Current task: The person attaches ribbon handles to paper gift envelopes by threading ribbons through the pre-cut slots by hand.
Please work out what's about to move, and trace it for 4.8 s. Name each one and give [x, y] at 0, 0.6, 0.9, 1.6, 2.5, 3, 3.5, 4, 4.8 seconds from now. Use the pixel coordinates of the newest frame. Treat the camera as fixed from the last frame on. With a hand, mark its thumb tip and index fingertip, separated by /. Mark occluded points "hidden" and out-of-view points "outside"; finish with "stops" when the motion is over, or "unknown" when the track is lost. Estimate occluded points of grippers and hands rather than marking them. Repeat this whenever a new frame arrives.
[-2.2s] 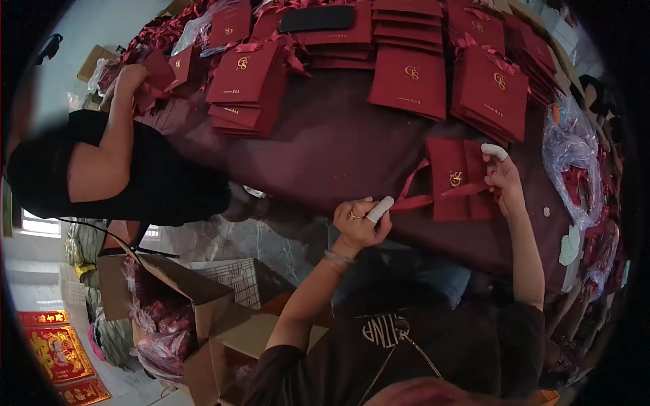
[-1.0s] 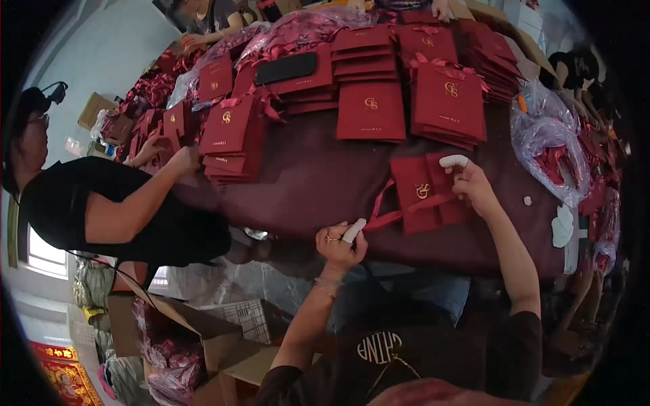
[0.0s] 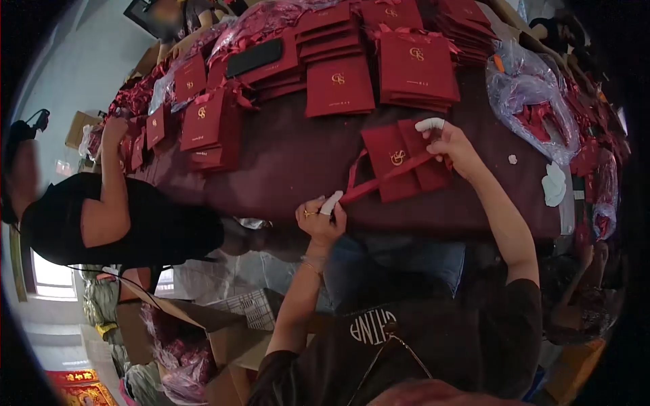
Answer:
right hand: [430, 148]/[420, 129] [456, 142]/[451, 130] [459, 108]/[449, 102] [447, 118]/[434, 115] [443, 118]/[432, 115] [445, 118]/[435, 117] stops

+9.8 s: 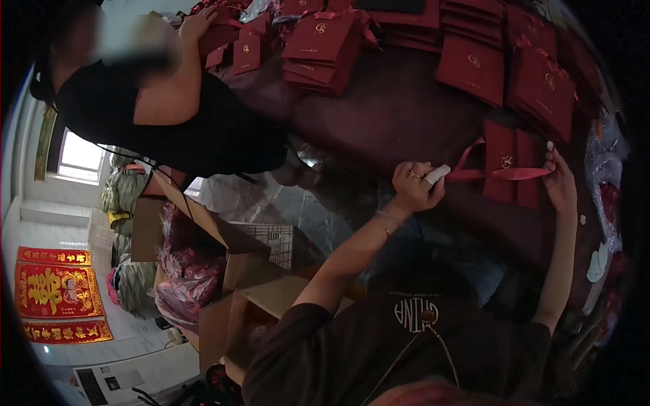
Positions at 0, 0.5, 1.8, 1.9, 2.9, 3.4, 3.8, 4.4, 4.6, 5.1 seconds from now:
red paper gift envelope with gold logo: [511, 163] [511, 163] [511, 163] [511, 163] [505, 172] [498, 173] [498, 176] [494, 180] [493, 186] [498, 177]
red satin ribbon: [494, 174] [494, 174] [492, 173] [493, 173] [500, 183] [498, 185] [497, 189] [495, 195] [482, 188] [498, 193]
left hand: [440, 175]/[445, 166] [440, 175]/[446, 166] [439, 171]/[437, 151] [449, 169]/[447, 148] [491, 165]/[478, 132] [487, 162]/[473, 134] [484, 159]/[471, 136] [483, 165]/[470, 138] stops
right hand: [556, 152]/[548, 143] [556, 152]/[548, 144] [555, 154]/[547, 146] [553, 155]/[546, 146] [510, 155]/[509, 145] [502, 154]/[500, 145] [499, 159]/[496, 152] [496, 165]/[496, 156] [491, 169]/[490, 160] [496, 159]/[497, 151]

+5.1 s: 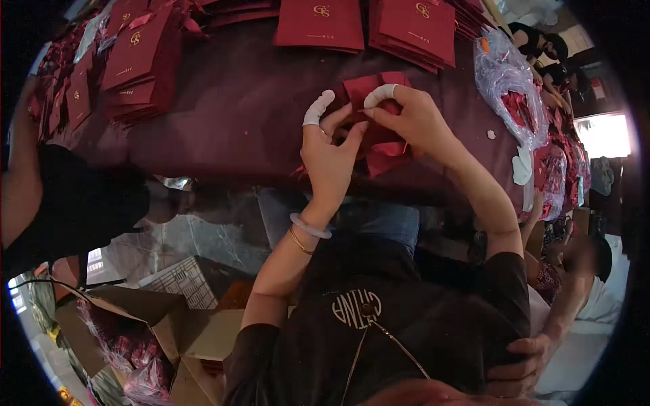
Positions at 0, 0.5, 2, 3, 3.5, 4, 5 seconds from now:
red satin ribbon: [388, 149] [383, 148] [381, 145] [380, 149] [388, 154] [380, 154] [335, 123]
left hand: [364, 124]/[332, 97] [360, 126]/[324, 93] [357, 119]/[321, 93] [355, 125]/[324, 94] [356, 128]/[336, 97] [338, 127]/[338, 103] [368, 177]/[356, 146]
right hand: [373, 111]/[373, 102] [368, 115]/[367, 107] [377, 103]/[376, 94] [370, 108]/[367, 94] [375, 103]/[364, 92] [384, 79]/[369, 76] [369, 147]/[346, 101]

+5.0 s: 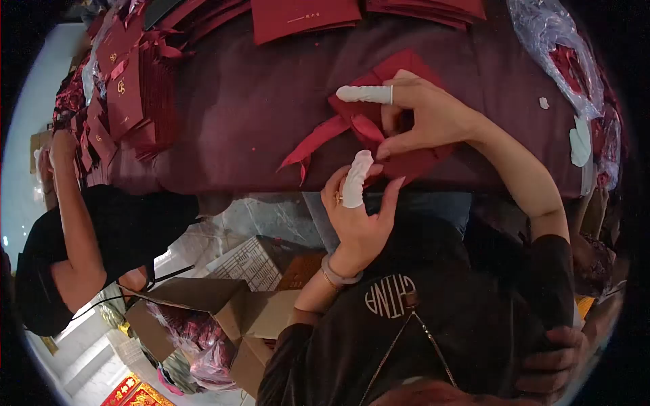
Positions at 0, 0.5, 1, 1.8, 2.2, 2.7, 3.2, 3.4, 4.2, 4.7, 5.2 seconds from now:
red paper gift envelope with gold logo: [391, 117] [396, 118] [394, 119] [396, 125] [396, 123] [394, 125] [399, 129] [403, 136] [446, 55] outside outside
red satin ribbon: [340, 125] [358, 122] [363, 127] [363, 131] [361, 132] [355, 134] [356, 138] [331, 152] [421, 4] outside hidden
left hand: [391, 181]/[366, 154] [373, 182]/[365, 164] [383, 203]/[395, 192] [374, 209]/[388, 195] [352, 197]/[344, 180] [302, 168]/[287, 157] [326, 198]/[307, 183] [384, 194]/[402, 166] [350, 120]/[317, 88] [312, 12]/[243, 3] [305, 20]/[230, 6]
right hand: [387, 145]/[346, 97] [398, 142]/[349, 106] [397, 149]/[349, 116] [394, 154]/[354, 114] [396, 155]/[346, 97] [390, 159]/[340, 93] [413, 97]/[364, 40] [427, 101]/[382, 45] [501, 36]/[487, 16] outside [498, 54]/[528, 16]

